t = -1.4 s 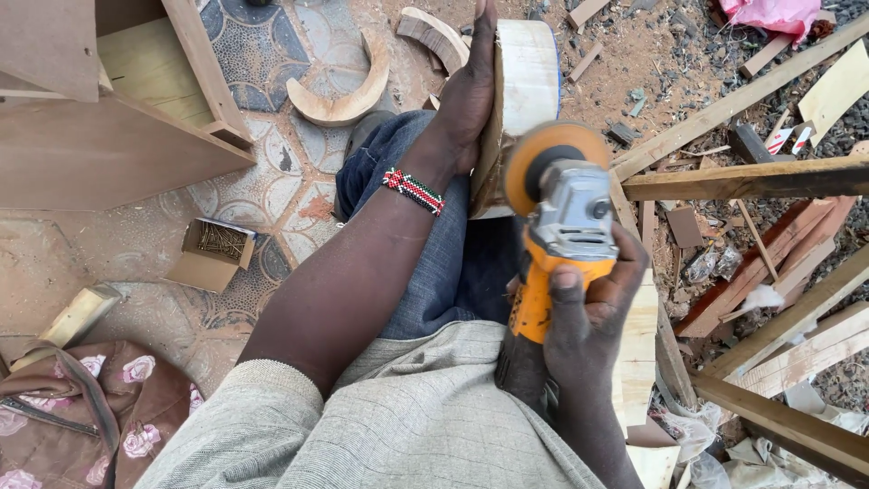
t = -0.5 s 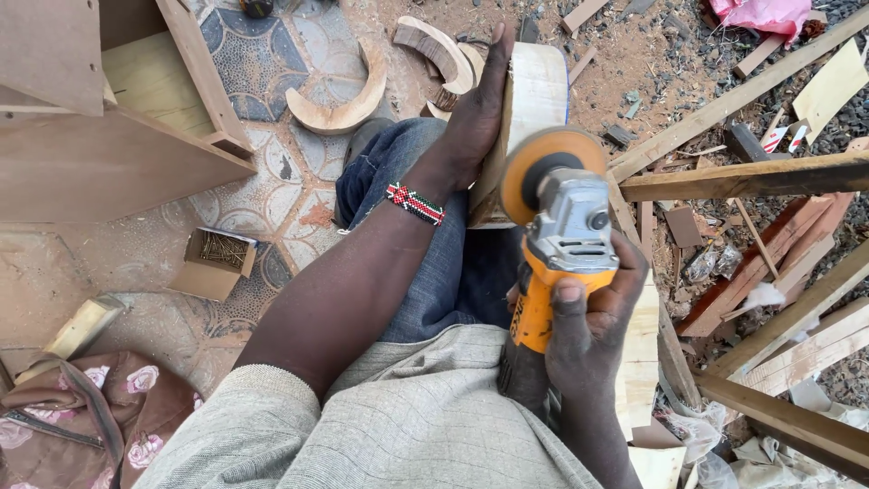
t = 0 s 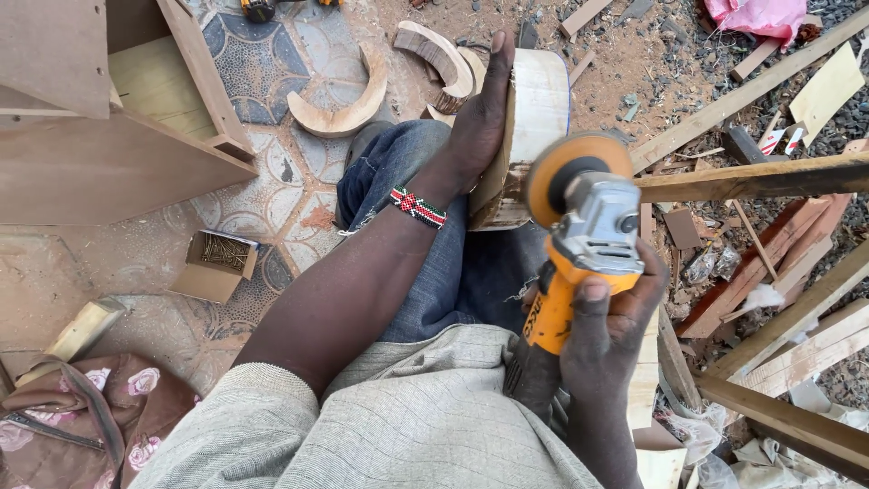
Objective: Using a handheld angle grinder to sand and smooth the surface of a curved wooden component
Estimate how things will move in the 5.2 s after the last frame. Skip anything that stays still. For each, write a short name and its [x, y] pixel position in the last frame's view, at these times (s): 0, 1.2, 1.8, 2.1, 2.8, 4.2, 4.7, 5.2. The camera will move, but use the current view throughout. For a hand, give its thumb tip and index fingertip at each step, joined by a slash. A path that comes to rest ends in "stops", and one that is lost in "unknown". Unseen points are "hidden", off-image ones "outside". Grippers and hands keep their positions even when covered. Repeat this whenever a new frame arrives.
orange angle grinder: [584, 270] [566, 278] [578, 275] [575, 279] [586, 283] [573, 288] [582, 285] [583, 286]
curved wooden piece: [527, 130] [538, 120] [536, 124] [535, 126] [537, 134] [545, 136] stops
left hand: [516, 87]/[510, 33] [531, 118]/[516, 53] [511, 83]/[524, 48] [521, 92]/[528, 51] [518, 80]/[533, 63] [524, 87]/[550, 120] [529, 92]/[548, 136] [536, 111]/[560, 126]
right hand: [592, 280]/[622, 238] [580, 290]/[610, 235] [595, 289]/[617, 237] [591, 291]/[612, 241] [606, 292]/[629, 245] [595, 297]/[616, 246] [607, 294]/[626, 245] [610, 296]/[626, 248]

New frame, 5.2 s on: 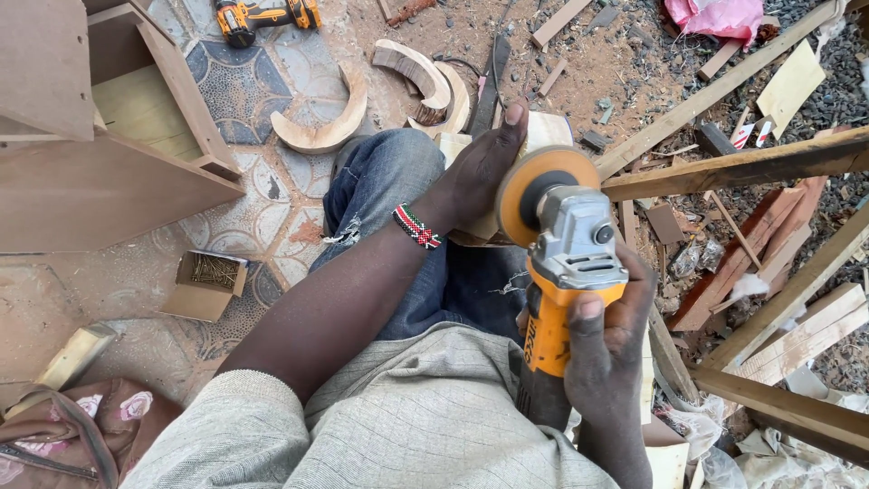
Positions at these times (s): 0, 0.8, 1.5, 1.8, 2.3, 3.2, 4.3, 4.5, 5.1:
orange angle grinder: [569, 287] [605, 284] [569, 293] [612, 287] [637, 274] [653, 198] [650, 212] [641, 236] [646, 229]
curved wooden piece: [527, 149] [527, 180] [525, 158] [501, 162] [491, 160] [497, 177] [498, 171] stops
left hand: [514, 122]/[538, 135] [519, 146]/[535, 109] [513, 116]/[525, 153] [475, 93]/[501, 138] [492, 72]/[517, 97] [507, 100]/[522, 77] [505, 88]/[521, 86] [505, 82]/[523, 89] [502, 85]/[520, 93]
right hand: [594, 294]/[607, 247] [645, 296]/[630, 260] [597, 302]/[601, 256] [653, 294]/[633, 273] [685, 281]/[672, 243] [687, 177]/[667, 142] [660, 223]/[667, 161] [633, 262]/[650, 183] [635, 251]/[664, 176]

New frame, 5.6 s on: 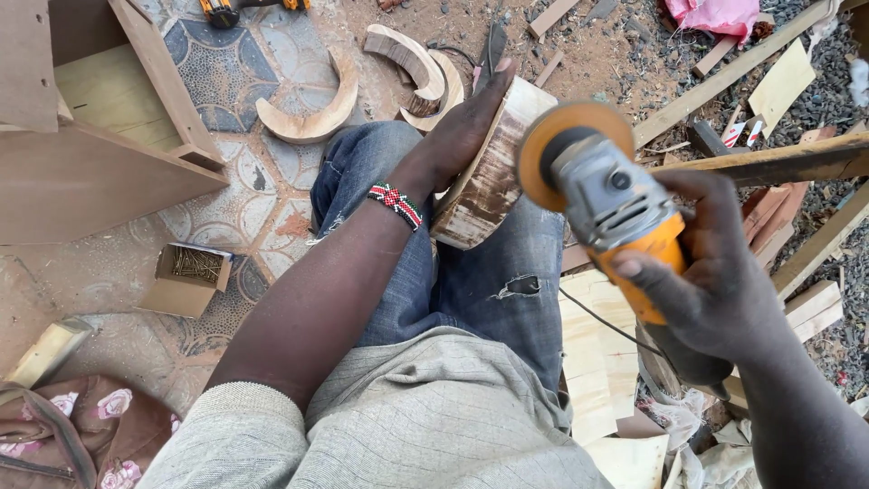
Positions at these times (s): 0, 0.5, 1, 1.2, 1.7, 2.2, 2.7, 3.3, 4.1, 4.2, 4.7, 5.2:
orange angle grinder: [637, 240] [585, 274] [594, 263] [594, 263] [591, 276] [585, 278] [622, 236] [599, 273] [646, 299] [659, 310] [632, 336] [627, 340]
left hand: [505, 74]/[518, 74] [502, 74]/[526, 90] [496, 73]/[523, 77] [499, 76]/[510, 73] [501, 76]/[520, 79] [498, 74]/[518, 79] [501, 76]/[532, 108] [511, 84]/[517, 149] [490, 132]/[528, 130] [485, 133]/[525, 139] [481, 136]/[493, 128] [486, 150]/[495, 137]
right hand: [621, 270]/[648, 190] [575, 315]/[602, 227] [582, 299]/[605, 209] [584, 298]/[611, 211] [581, 313]/[610, 220] [569, 312]/[601, 228] [608, 264]/[639, 183] [586, 300]/[607, 217] [704, 317]/[661, 279] [724, 330]/[663, 278] [679, 363]/[617, 286] [661, 360]/[661, 296]

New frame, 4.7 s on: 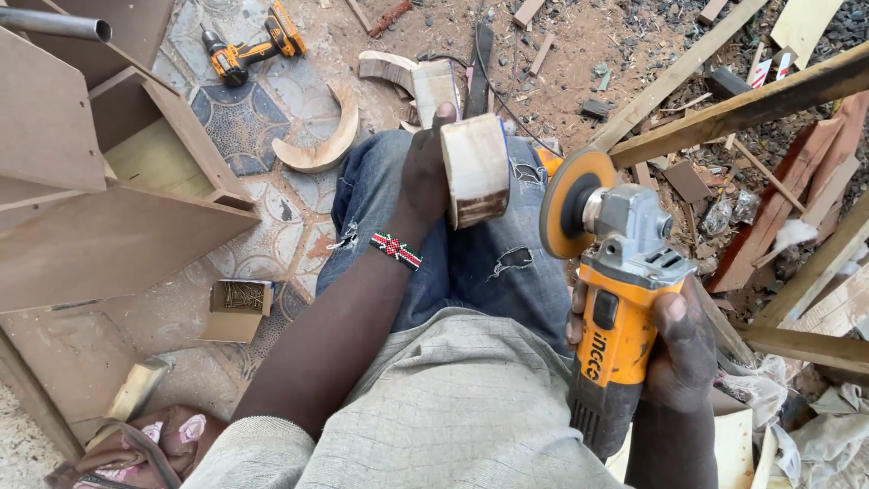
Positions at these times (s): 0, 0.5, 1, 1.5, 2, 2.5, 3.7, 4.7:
orange angle grinder: [626, 285] [631, 292] [615, 294] [608, 284] [611, 286] [580, 262] stops
curved wooden piece: [468, 160] [478, 163] [466, 159] [483, 170] [488, 159] [488, 160] [497, 159] [499, 161]
left hand: [460, 135]/[470, 124] [474, 146]/[478, 132] [444, 130]/[462, 128] [460, 154]/[482, 152] [477, 165]/[468, 127] [472, 152]/[475, 124] [484, 162]/[476, 126] [494, 168]/[483, 130]
right hand: [669, 300]/[607, 242] [663, 303]/[659, 242] [669, 302]/[646, 254] [646, 286]/[628, 249] [651, 306]/[650, 249] [605, 271]/[616, 233] [606, 276]/[610, 235] [608, 269]/[609, 227]

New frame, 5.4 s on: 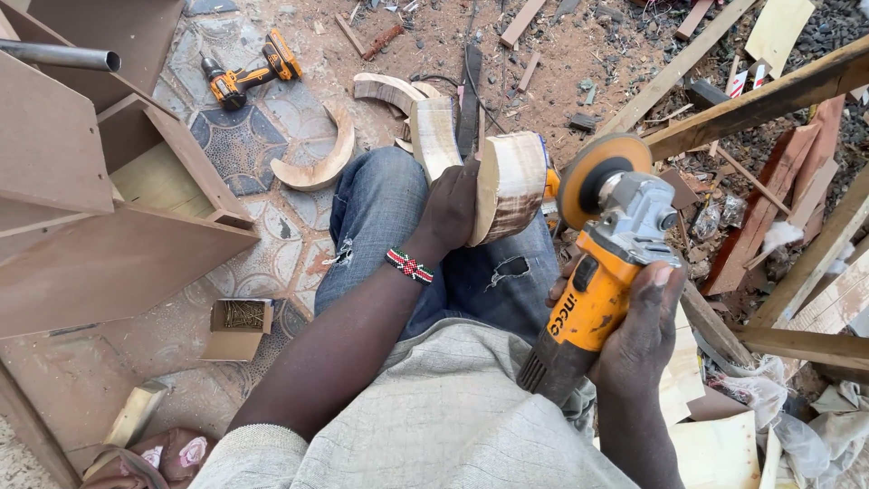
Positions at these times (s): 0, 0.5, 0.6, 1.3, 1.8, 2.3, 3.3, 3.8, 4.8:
orange angle grinder: [611, 262] [561, 276] [560, 275] [581, 269] [582, 272] [575, 273] [559, 284] [556, 284] [634, 279]
curved wooden piece: [497, 182] [487, 172] [485, 171] [494, 176] [495, 179] [493, 178] [487, 164] [483, 163] [491, 191]
left hand: [480, 173]/[489, 157] [483, 182]/[479, 150] [480, 180]/[474, 147] [482, 185]/[477, 154] [475, 165]/[483, 169] [477, 178]/[479, 162] [482, 169]/[488, 168] [490, 179]/[487, 157] [467, 142]/[479, 188]
right hand: [671, 276]/[618, 241] [595, 273]/[585, 235] [592, 275]/[585, 234] [616, 274]/[609, 233] [617, 276]/[607, 236] [611, 273]/[596, 239] [591, 279]/[583, 236] [593, 280]/[581, 238] [700, 289]/[642, 257]

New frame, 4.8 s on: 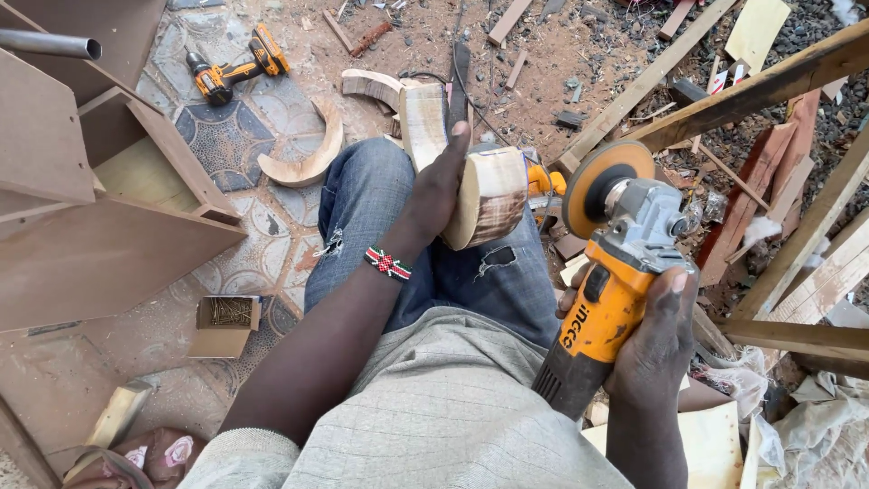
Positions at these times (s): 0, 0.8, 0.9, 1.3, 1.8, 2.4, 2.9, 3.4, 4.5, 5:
orange angle grinder: [623, 270] [574, 269] [569, 262] [533, 276] [546, 269] [549, 264] [537, 269] [536, 273] [554, 269] [545, 280]
curved wooden piece: [483, 185] [464, 168] [466, 168] [455, 167] [464, 171] [465, 171] [462, 166] [474, 161] [468, 176] [465, 180]
left hand: [460, 134]/[471, 181] [471, 157]/[459, 117] [469, 160]/[463, 119] [476, 161]/[464, 120] [466, 159]/[468, 126] [456, 137]/[471, 139] [465, 152]/[468, 114] [475, 154]/[477, 112] [471, 161]/[473, 126] [478, 170]/[481, 145]
right hand: [687, 279]/[631, 249] [619, 268]/[599, 232] [611, 263]/[593, 232] [552, 277]/[560, 235] [565, 274]/[576, 231] [562, 267]/[580, 228] [550, 273]/[571, 229] [550, 278]/[570, 232] [580, 268]/[578, 235] [563, 285]/[566, 245]

